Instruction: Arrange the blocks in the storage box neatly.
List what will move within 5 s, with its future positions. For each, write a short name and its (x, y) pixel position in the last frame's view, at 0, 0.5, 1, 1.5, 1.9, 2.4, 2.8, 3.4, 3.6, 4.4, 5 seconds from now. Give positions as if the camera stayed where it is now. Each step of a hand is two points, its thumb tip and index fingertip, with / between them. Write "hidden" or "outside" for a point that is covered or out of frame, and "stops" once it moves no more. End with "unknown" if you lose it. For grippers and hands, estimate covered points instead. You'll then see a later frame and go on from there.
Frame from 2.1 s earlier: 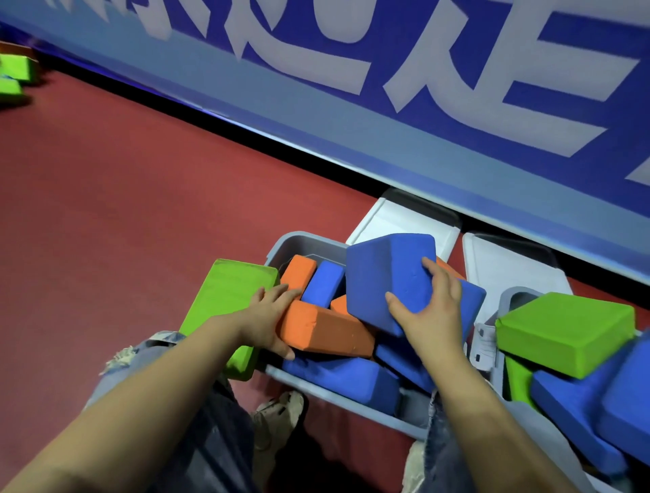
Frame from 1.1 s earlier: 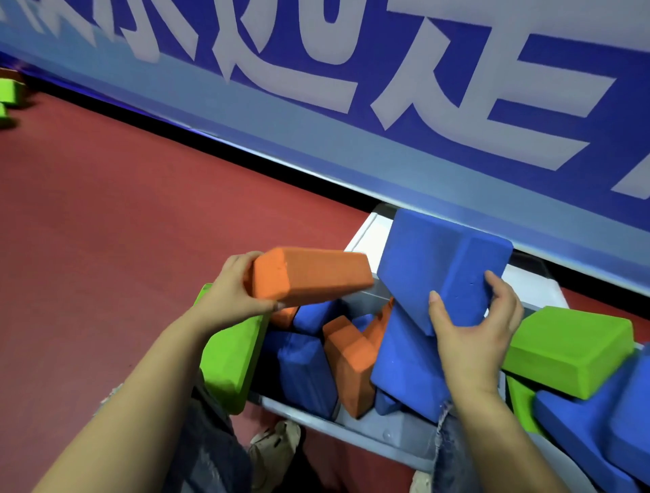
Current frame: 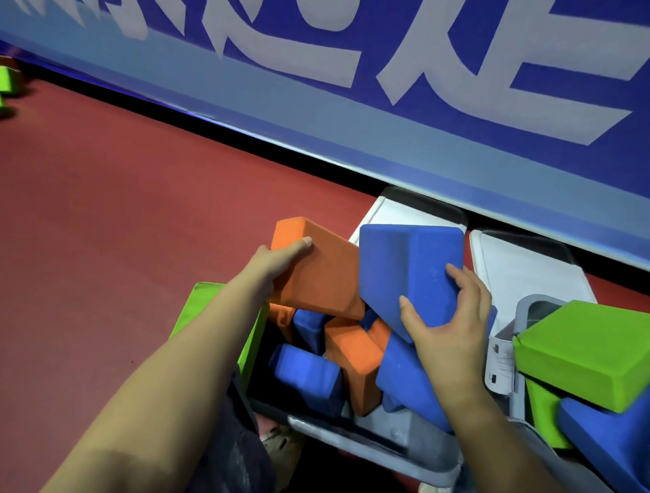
orange foam block: (318, 268) (323, 271) (320, 263) (305, 264) stops
blue foam block: (409, 274) (403, 276) (393, 281) (377, 289) (366, 298) (339, 355) (361, 351) (412, 338) (409, 347) (361, 332) (372, 314)
green foam block: (208, 310) (208, 310) (208, 310) (208, 310) (203, 356) (227, 359) (252, 429) (349, 467) (358, 464) (342, 452) (342, 452)
left hand: (314, 236)/(279, 252) (306, 241)/(283, 229) (293, 263)/(290, 225) (285, 262)/(270, 231) (217, 334)/(180, 317) (230, 348)/(210, 335) (264, 353)/(253, 343) (341, 409)/(342, 388) (348, 407)/(352, 393) (280, 354)/(277, 362) (291, 385)/(301, 354)
right hand: (403, 301)/(443, 268) (398, 299)/(438, 261) (392, 303)/(426, 266) (380, 308)/(411, 268) (355, 331)/(397, 277) (347, 362)/(381, 311) (366, 369)/(408, 313) (424, 373)/(475, 315) (420, 380)/(468, 321) (375, 364)/(407, 305) (380, 347)/(417, 296)

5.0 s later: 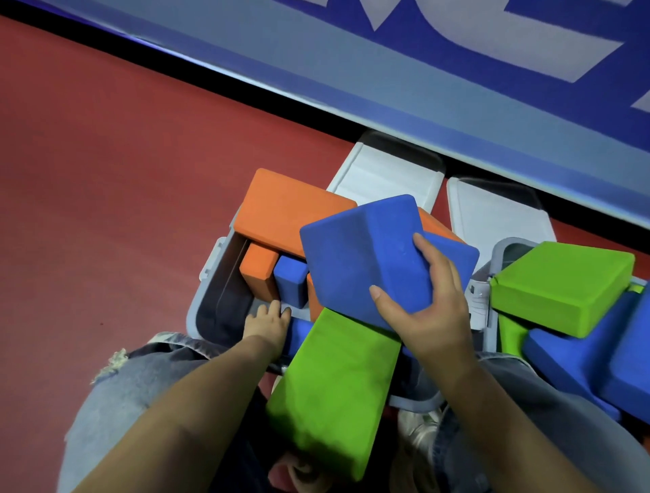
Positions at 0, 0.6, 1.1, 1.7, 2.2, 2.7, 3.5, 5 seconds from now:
blue foam block: (366, 259) (366, 262) (367, 263) (366, 259) (356, 259) (348, 262) (346, 269) (353, 261)
blue foam block: (297, 337) (284, 313) (278, 299) (258, 287) (254, 293) (231, 278) (243, 293) (259, 298)
left hand: (277, 336)/(285, 305) (262, 327)/(257, 294) (270, 327)/(246, 292) (254, 289)/(223, 257) (242, 269)/(212, 287) (230, 236)/(198, 242) (259, 307)/(221, 264) (280, 318)/(247, 290)
right hand: (374, 292)/(414, 237) (375, 291)/(413, 240) (373, 293)/(410, 240) (370, 288)/(408, 236) (360, 286)/(400, 234) (353, 288)/(391, 237) (350, 291)/(389, 240) (366, 287)/(402, 238)

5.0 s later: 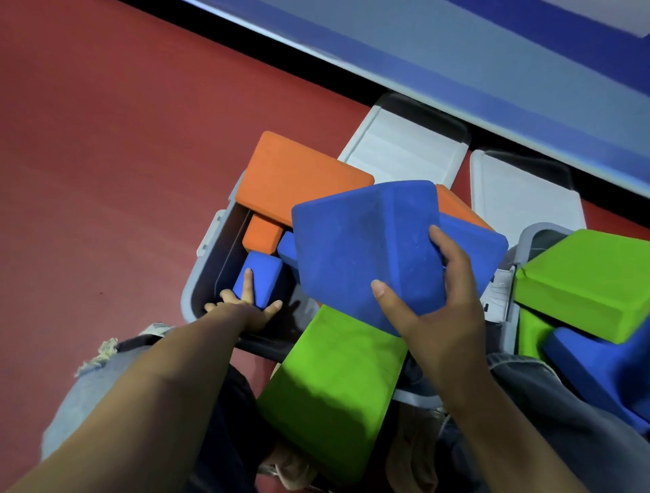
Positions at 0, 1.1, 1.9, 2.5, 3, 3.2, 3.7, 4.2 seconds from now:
blue foam block: (368, 252) (466, 295) (326, 311) (306, 287) (290, 300) (282, 301) stops
green foam block: (333, 388) (293, 376) (213, 265) (212, 269) (216, 267) (215, 266) (225, 266) (223, 265)
blue foam block: (260, 280) (261, 296) stops
left hand: (282, 300)/(248, 269) (289, 352)/(286, 321) (196, 257)/(174, 232) (175, 265)/(165, 222) (186, 251)/(166, 233) (188, 247)/(164, 239) (201, 232)/(174, 225) (207, 240)/(179, 232)
right hand: (382, 286)/(428, 227) (477, 308)/(554, 264) (349, 261)/(393, 237) (309, 248)/(361, 219) (282, 302)/(323, 268) (270, 334)/(307, 279) (269, 340)/(304, 290) (269, 338)/(299, 289)

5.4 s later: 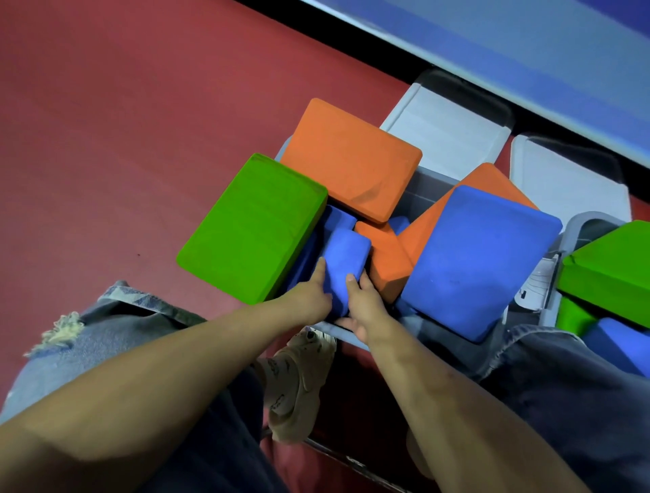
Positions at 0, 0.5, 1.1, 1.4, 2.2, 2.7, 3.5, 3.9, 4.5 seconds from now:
blue foam block: (342, 266) (328, 251) (329, 262) (332, 259) (332, 268) stops
blue foam block: (480, 261) (480, 261) (480, 261) (480, 261) (455, 289) (458, 282) (535, 300) (540, 330) (517, 292)
orange foam block: (385, 259) (385, 259) (385, 259) (385, 259) (385, 259) (385, 259) (385, 259) (385, 259) (383, 276)
left hand: (326, 293)/(319, 254) (319, 294)/(323, 261) (314, 313)/(323, 273) (309, 304)/(324, 273) (408, 265)/(402, 266) (409, 212)/(403, 231) (493, 180)/(508, 219) (523, 183)/(515, 235) (384, 284)/(359, 258)
right hand: (342, 275)/(349, 265) (323, 273)/(332, 259) (330, 282)/(337, 268) (332, 283)/(336, 275) (471, 292)/(477, 277) (469, 285)/(477, 262) (505, 337)/(558, 251) (490, 361)/(544, 265) (488, 298)/(530, 236)

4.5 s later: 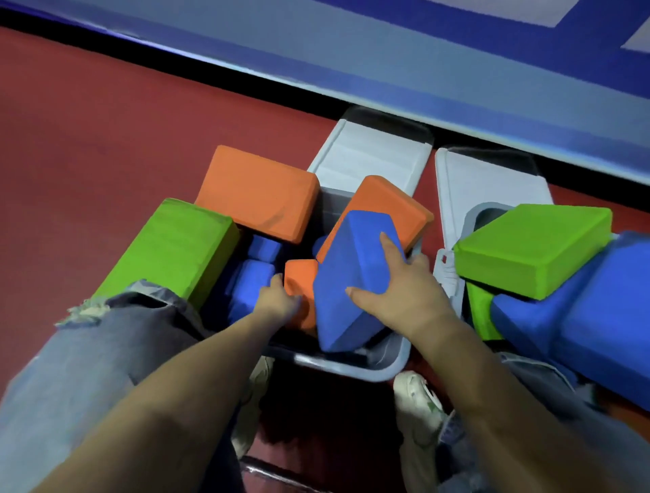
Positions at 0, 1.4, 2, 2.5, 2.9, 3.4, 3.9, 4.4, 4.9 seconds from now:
blue foam block: (355, 276) (351, 281) (322, 289) (311, 288) (322, 291) (331, 292) (324, 293) (307, 292) (296, 301)
orange foam block: (301, 290) (292, 290) (294, 296) (298, 296) (297, 293) (301, 289) (300, 292) (296, 291) (282, 304)
left hand: (300, 296)/(279, 276) (301, 325)/(297, 280) (284, 315)/(290, 290) (285, 314)/(288, 293) (296, 321)/(289, 284) (305, 325)/(298, 282) (291, 317)/(291, 287) (288, 310)/(292, 288) (326, 271)/(294, 234)
right hand: (349, 288)/(384, 229) (356, 286)/(392, 229) (301, 317)/(339, 259) (293, 308)/(325, 257) (327, 306)/(343, 254) (329, 307)/(351, 256) (310, 302)/(342, 256) (313, 297)/(328, 264) (308, 316)/(312, 281)

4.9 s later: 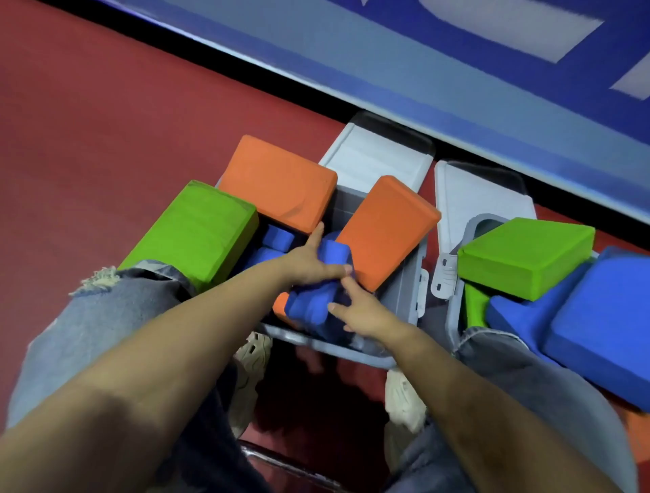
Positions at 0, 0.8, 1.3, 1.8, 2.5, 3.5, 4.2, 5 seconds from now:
blue foam block: (320, 287) (333, 298) (333, 297) (333, 302) (329, 284) stops
orange foam block: (388, 230) (387, 232) (381, 229) (405, 210) (367, 178) (383, 171) (375, 167) (353, 146)
blue foam block: (329, 241) (329, 241) (329, 241) (329, 241) (329, 241) (345, 264) (355, 257) (373, 263)
left hand: (349, 261)/(317, 226) (337, 278)/(316, 237) (342, 275)/(320, 235) (344, 260)/(309, 236) (351, 153)/(346, 166) (370, 155)/(347, 146) (363, 152)/(341, 139) (314, 126)/(323, 141)
right hand: (327, 302)/(330, 271) (403, 219)/(446, 210) (388, 226)/(416, 205) (425, 251)/(455, 202) (378, 237)/(426, 198) (350, 314)/(349, 276) (360, 297)/(357, 274) (363, 239)/(379, 236)

